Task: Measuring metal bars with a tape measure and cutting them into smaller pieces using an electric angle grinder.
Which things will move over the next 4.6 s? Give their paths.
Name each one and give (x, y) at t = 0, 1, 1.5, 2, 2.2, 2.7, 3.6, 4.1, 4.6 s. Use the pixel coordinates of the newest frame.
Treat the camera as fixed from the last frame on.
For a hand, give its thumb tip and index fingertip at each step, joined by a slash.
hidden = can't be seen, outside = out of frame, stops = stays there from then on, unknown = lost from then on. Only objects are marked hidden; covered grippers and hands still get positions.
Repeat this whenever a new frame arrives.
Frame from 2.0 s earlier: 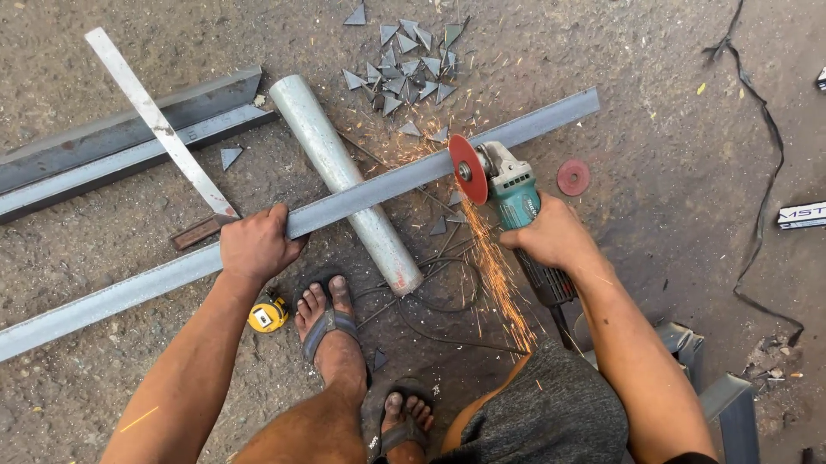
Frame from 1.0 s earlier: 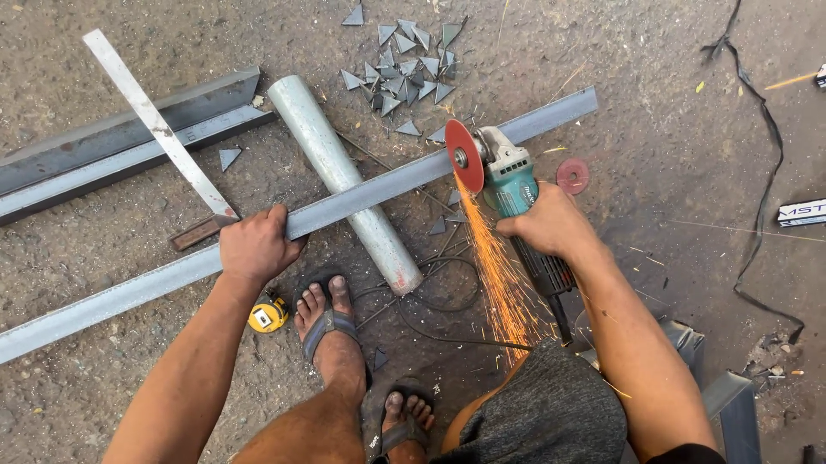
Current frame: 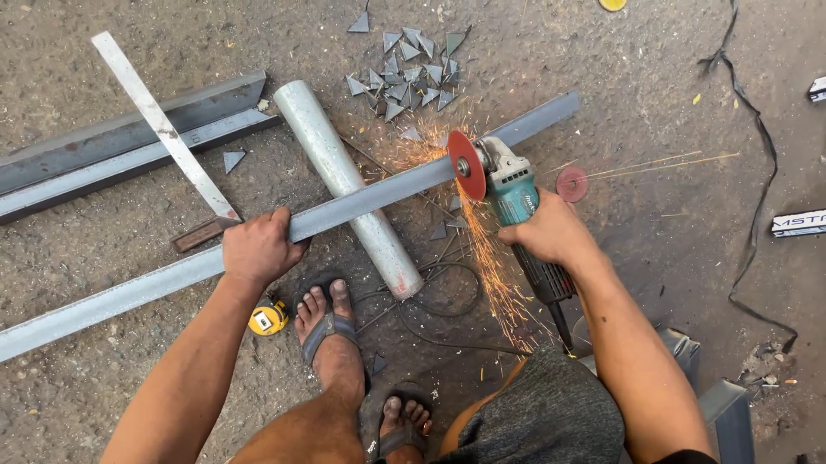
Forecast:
angle grinder with red disc: (515, 204) (606, 191) (625, 208) (624, 211) (634, 216) (634, 248) (609, 237) (601, 250) (608, 251)
long steel angle bar: (258, 240) (224, 224) (244, 202) (343, 154) stops
short steel angle piece: hidden (496, 123) (496, 123) (496, 123) (496, 123) (508, 118) (261, 202) (308, 258) (318, 259)
left hand: (295, 244)/(279, 231) (316, 209)/(285, 196) (334, 181)/(319, 156) (522, 267)/(492, 258) (534, 263)/(506, 252) (491, 152)/(483, 115) (278, 215)/(263, 198) (316, 260)/(323, 269) (230, 287)/(222, 284)
right hand: (498, 244)/(513, 213) (567, 214)/(579, 209) (572, 219)/(572, 220) (565, 216)/(573, 215) (572, 226)/(574, 224) (593, 252)/(582, 248) (587, 239)/(601, 261) (587, 246)/(622, 276) (583, 228)/(606, 245)

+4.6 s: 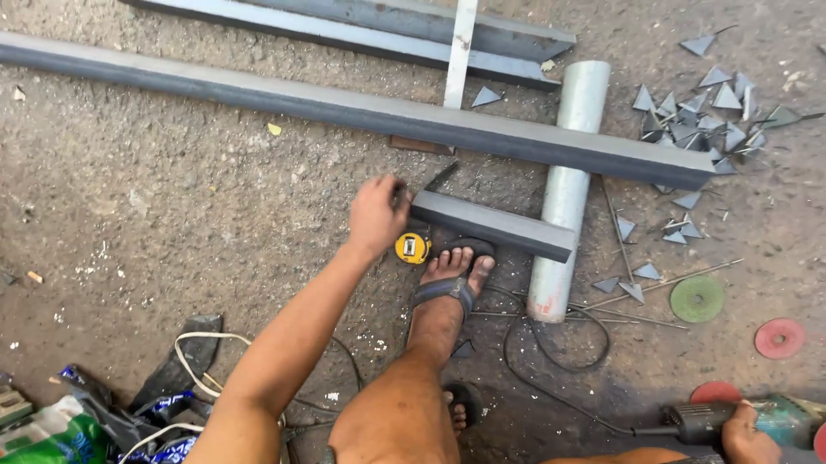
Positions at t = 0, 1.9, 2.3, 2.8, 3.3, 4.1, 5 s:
angle grinder with red disc: (768, 423) (761, 436) outside stops
steel try square: (460, 58) (609, 284) (610, 313) (638, 428) outside outside (753, 390)
left hand: (410, 198)/(405, 190) (606, 291)/(664, 252) (644, 296)/(645, 294) (674, 430)/(661, 398) outside/(752, 426) outside/(741, 372) (716, 318)/(788, 287)
right hand: (745, 378)/(751, 411) (677, 409)/(674, 423) outside outside outside (786, 445)/(746, 399) (718, 402)/(717, 445)

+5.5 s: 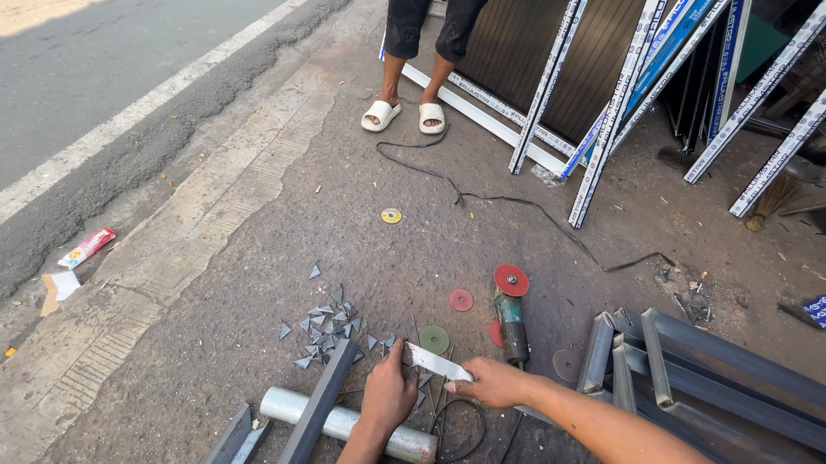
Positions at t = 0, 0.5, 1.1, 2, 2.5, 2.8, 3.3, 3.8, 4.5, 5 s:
steel try square: (441, 365) (444, 369) (433, 365) (435, 388) (439, 405) (438, 416) (439, 420) (451, 417) (445, 419) (419, 415)
left hand: (414, 369)/(402, 338) (416, 347)/(409, 370) (395, 344)/(390, 369) (389, 352)/(377, 378) (396, 366)/(384, 385) (401, 377)/(391, 394) (398, 380)/(391, 395) (411, 376)/(403, 389) (415, 377)/(407, 384) (391, 375)/(378, 389)
right hand: (445, 387)/(471, 389) (442, 387)/(472, 389) (438, 375)/(463, 377) (447, 406)/(453, 389) (447, 425)/(450, 393) (456, 425)/(457, 396) (456, 425)/(455, 395) (466, 422)/(464, 394) (492, 404)/(490, 374) (530, 463)/(531, 451)

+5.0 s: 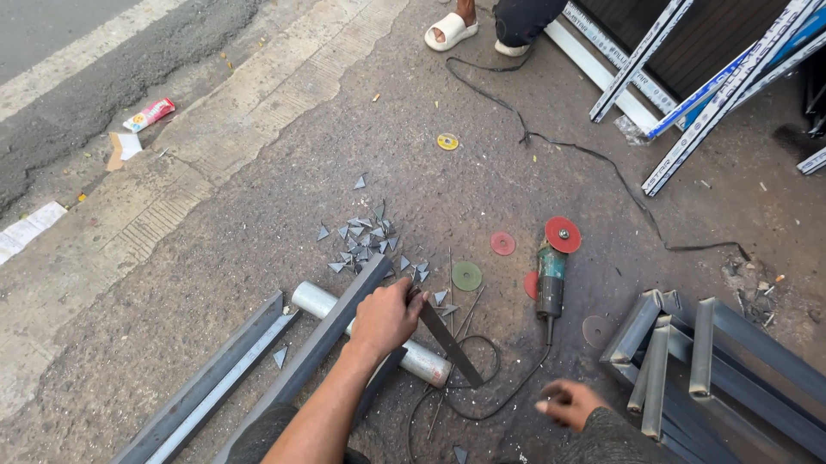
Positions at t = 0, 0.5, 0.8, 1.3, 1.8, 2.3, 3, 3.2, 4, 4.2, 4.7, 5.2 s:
steel try square: (445, 338) (434, 337) (429, 334) (419, 341) (429, 312) (436, 350) (492, 402) (538, 413) (405, 448) (407, 456) (418, 416) (423, 393)
small white chalk piece: hidden hidden hidden hidden hidden hidden hidden hidden hidden hidden (471, 433) (519, 323)
left hand: (425, 295)/(409, 305) (419, 298)/(398, 310) (411, 298)/(394, 309) (398, 305)/(382, 312) (412, 283)/(397, 286) (430, 308)/(413, 309) (514, 369)/(495, 356) (557, 382)/(535, 366) (388, 434)/(361, 447) (397, 441)/(365, 453) (431, 375)/(418, 370) (447, 344)/(438, 342)
right hand: (537, 406)/(541, 396) (480, 445)/(479, 432) (483, 444)/(476, 417) outside/(505, 447) (522, 431)/(527, 421) outside outside outside outside/(448, 441) (442, 454)/(445, 441) (468, 432)/(469, 424) (528, 328)/(522, 322)

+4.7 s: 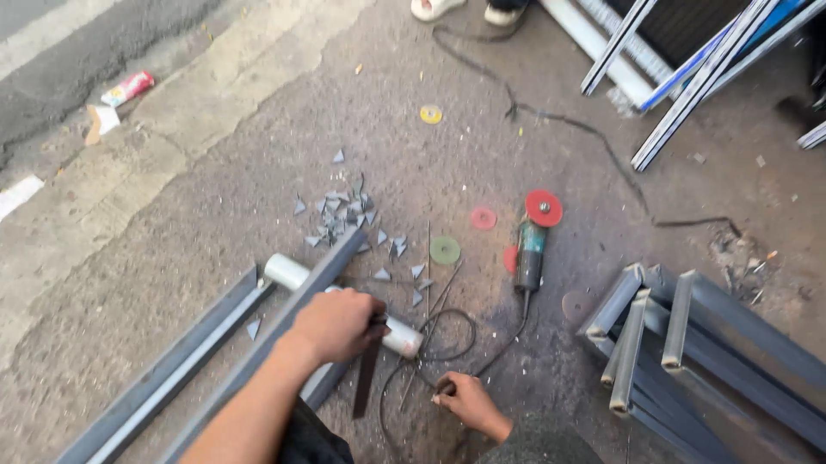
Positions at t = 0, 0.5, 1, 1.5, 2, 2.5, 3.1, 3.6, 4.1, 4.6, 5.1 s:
steel try square: (366, 371) (367, 350) (385, 358) (384, 325) (381, 378) (388, 387) (398, 400) (399, 402) (397, 397) (412, 378) (406, 360)
small white chalk piece: (438, 400) (484, 290) (440, 300) (505, 299) (562, 297) hidden hidden (566, 253) (553, 245) (588, 228) (572, 222)
left hand: (382, 332)/(370, 327) (402, 305)/(395, 303) (411, 311)/(408, 310) (384, 345)/(372, 339) (387, 354)/(374, 353) (387, 357)/(376, 353) (391, 360)/(379, 360) (381, 371)/(392, 354) (378, 369)/(393, 353) (415, 350)/(417, 342) (546, 277)/(525, 244)
right hand: (435, 398)/(437, 391) (492, 294)/(487, 288) (450, 300)/(443, 298) (433, 280)/(423, 263) (556, 302)/(564, 297) (558, 277)/(562, 274) (541, 285)/(542, 281) (565, 251)/(563, 246) (551, 245)/(551, 244) (589, 231)/(589, 228) (576, 225)/(576, 223)

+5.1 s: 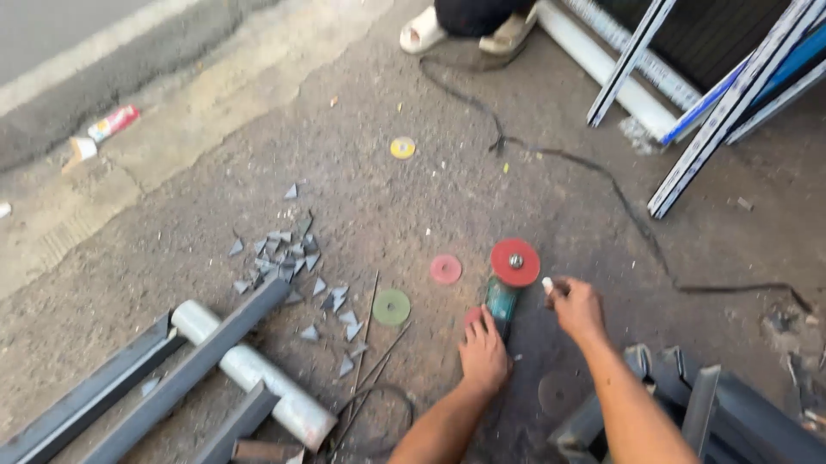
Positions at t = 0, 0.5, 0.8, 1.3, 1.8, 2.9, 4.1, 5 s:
angle grinder with red disc: (501, 299) (463, 332) (452, 342) (456, 346) (457, 334) stops
small white chalk piece: (547, 285) (525, 309) (496, 320) (487, 320) (483, 325) (490, 331) (478, 324) (458, 328)
left hand: (509, 354)/(483, 309) (460, 396)/(442, 339) (450, 405)/(441, 351) (445, 403)/(445, 348) (455, 387)/(459, 327) (460, 390)/(456, 326) (456, 389)/(450, 323) (455, 383)/(450, 322)
right hand: (551, 289)/(554, 285) (531, 311)/(528, 306) (497, 322)/(500, 319) (491, 327)/(486, 317) (486, 338)/(482, 323) (500, 343)/(484, 332) (482, 333)/(477, 332) (464, 327)/(465, 323)

